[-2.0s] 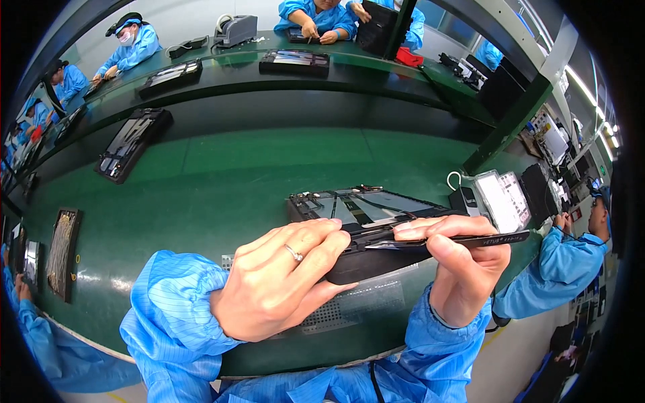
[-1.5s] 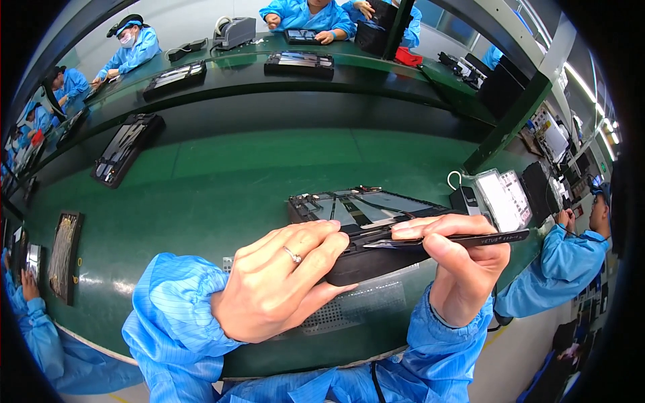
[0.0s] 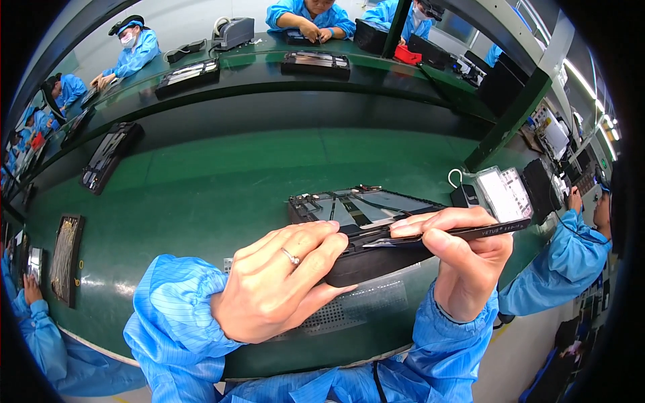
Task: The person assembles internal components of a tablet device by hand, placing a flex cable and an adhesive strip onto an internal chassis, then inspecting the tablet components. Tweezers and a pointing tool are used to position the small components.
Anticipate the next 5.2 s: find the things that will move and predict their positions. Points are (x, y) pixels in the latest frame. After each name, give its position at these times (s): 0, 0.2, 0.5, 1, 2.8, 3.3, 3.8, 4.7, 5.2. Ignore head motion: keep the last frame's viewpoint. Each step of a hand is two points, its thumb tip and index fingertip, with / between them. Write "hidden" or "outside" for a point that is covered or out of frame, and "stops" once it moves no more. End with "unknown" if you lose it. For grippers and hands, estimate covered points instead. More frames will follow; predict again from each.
open tablet chassis on black foam tray: hidden hidden (365, 226) (412, 224) (368, 236) (374, 229) (387, 215) (386, 213) (393, 212)
black tweezers: (451, 235) (449, 236) (447, 243) (498, 237) (397, 299) (423, 275) (441, 223) stops
right hand: (429, 240)/(426, 226) (427, 240)/(424, 226) (424, 247)/(423, 232) (486, 222)/(490, 208) (377, 307)/(374, 301) (424, 277)/(416, 274) (429, 223)/(427, 216) (426, 219)/(423, 213) (424, 223)/(421, 215)

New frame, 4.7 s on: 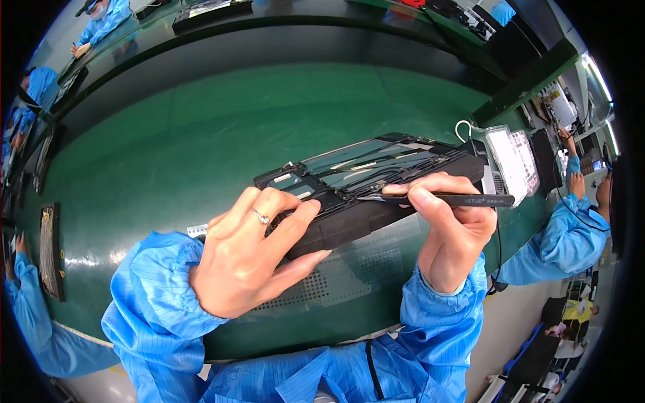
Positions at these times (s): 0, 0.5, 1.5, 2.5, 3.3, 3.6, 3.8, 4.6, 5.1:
open tablet chassis on black foam tray: (363, 181) (373, 179) (390, 176) (348, 313) (336, 379) (344, 383) (364, 353) (353, 276) (355, 280)
black tweezers: (436, 199) (437, 205) (488, 257) (460, 231) (494, 345) (495, 358) (500, 327) (487, 287) (484, 296)
right hand: (417, 197)/(413, 189) (414, 202)/(411, 192) (470, 242)/(482, 231) (469, 251)/(465, 227) (505, 322)/(500, 336) (508, 335)/(499, 350) (502, 311)/(497, 320) (482, 264)/(478, 269) (494, 271)/(488, 277)

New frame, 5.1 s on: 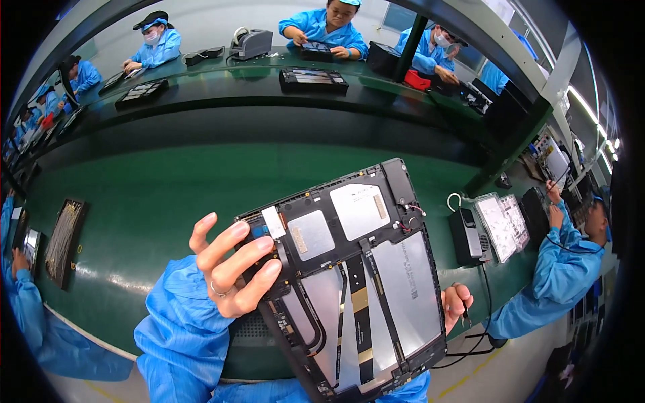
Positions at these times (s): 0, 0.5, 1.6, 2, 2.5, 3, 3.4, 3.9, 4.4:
open tablet chassis on black foam tray: (351, 280) (351, 277) (352, 283) (358, 285) (371, 283) (363, 289) stops

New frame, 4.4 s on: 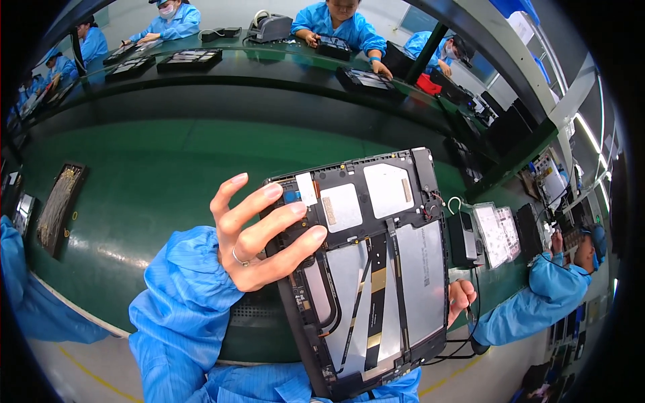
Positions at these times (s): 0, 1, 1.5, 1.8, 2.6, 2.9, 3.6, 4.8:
open tablet chassis on black foam tray: (368, 270) (369, 262) (374, 266) (374, 266) (380, 205) (390, 205) (289, 111) (329, 118)
black tweezers: (469, 310) (462, 303) (456, 302) (450, 293) (441, 281) (437, 282) (425, 282) (386, 251)
left hand: (296, 237)/(321, 233) (287, 233)/(310, 236) (292, 232)/(311, 230) (292, 230)/(314, 224) (267, 188)/(285, 177) (264, 193)/(286, 181) (225, 122)/(232, 107) (266, 297)/(278, 263)
right hand: (470, 292)/(468, 287) (470, 290)/(464, 291) (465, 291)/(458, 290) (457, 284)/(453, 281) (452, 280)/(447, 272) (448, 280)/(444, 272) (439, 280)/(434, 272) (380, 248)/(372, 245)

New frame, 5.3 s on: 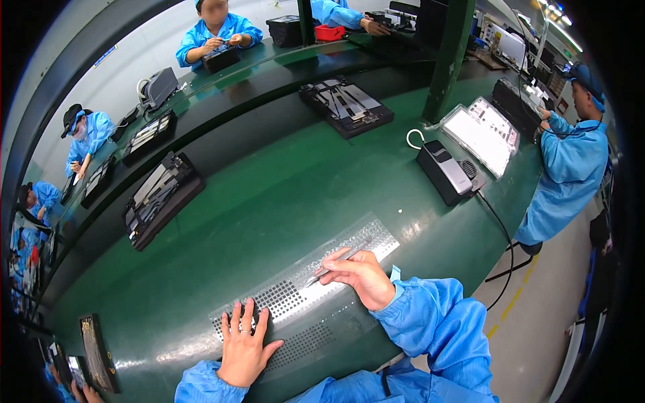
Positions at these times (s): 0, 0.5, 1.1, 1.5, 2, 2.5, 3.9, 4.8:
black tweezers: (338, 264) (371, 234) (353, 254) (354, 249) (376, 238) (396, 108) (412, 226) (410, 233)
left hand: (280, 346)/(265, 313) (285, 343)/(269, 309) (324, 357)/(327, 318) (449, 391)/(510, 371) (392, 388)/(424, 364) (305, 192)/(296, 175) (353, 284)/(363, 260) unknown
right hand: (331, 261)/(326, 264) (356, 243)/(350, 239) (357, 257)/(351, 246) (355, 247)/(355, 242) (370, 232)/(371, 224) (383, 112)/(381, 111) (403, 235)/(398, 230) (398, 239)/(394, 237)

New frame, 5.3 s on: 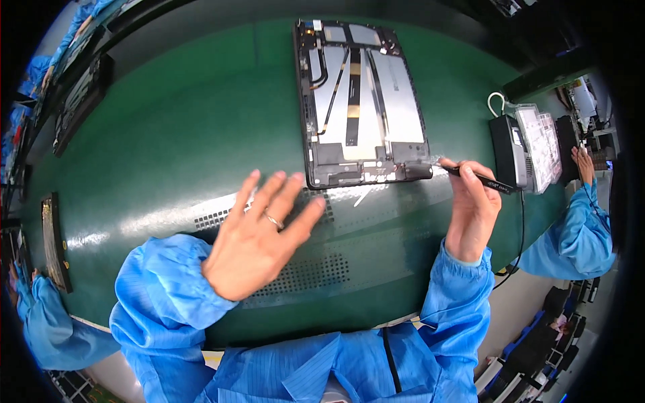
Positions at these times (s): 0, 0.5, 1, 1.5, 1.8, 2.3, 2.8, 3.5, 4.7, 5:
black tweezers: (474, 177) (491, 192) (539, 319) (527, 302) (528, 301) (524, 303) (519, 310) (524, 306) (521, 300) (522, 287)
open tablet chassis on black foam tray: (361, 104) (382, 125) (439, 203) (423, 203) (412, 197) (406, 198) (402, 202) (398, 200) (396, 201) (412, 186)
left hand: (292, 237)/(319, 207) (315, 216)/(331, 160) (353, 284)/(373, 243) (343, 281)/(370, 234) (336, 280)/(361, 235) (330, 281)/(351, 235) (328, 280)/(346, 238) (328, 280)/(343, 242) (320, 272)/(338, 268) (310, 263)/(348, 252)
right hand: (469, 172)/(465, 162) (495, 190)/(494, 180) (533, 327)/(548, 310) (505, 301)/(518, 285) (503, 300)/(518, 285) (497, 302)/(512, 287) (492, 308)/(507, 294) (498, 309)/(515, 289) (486, 304)/(508, 280) (474, 288)/(496, 266)

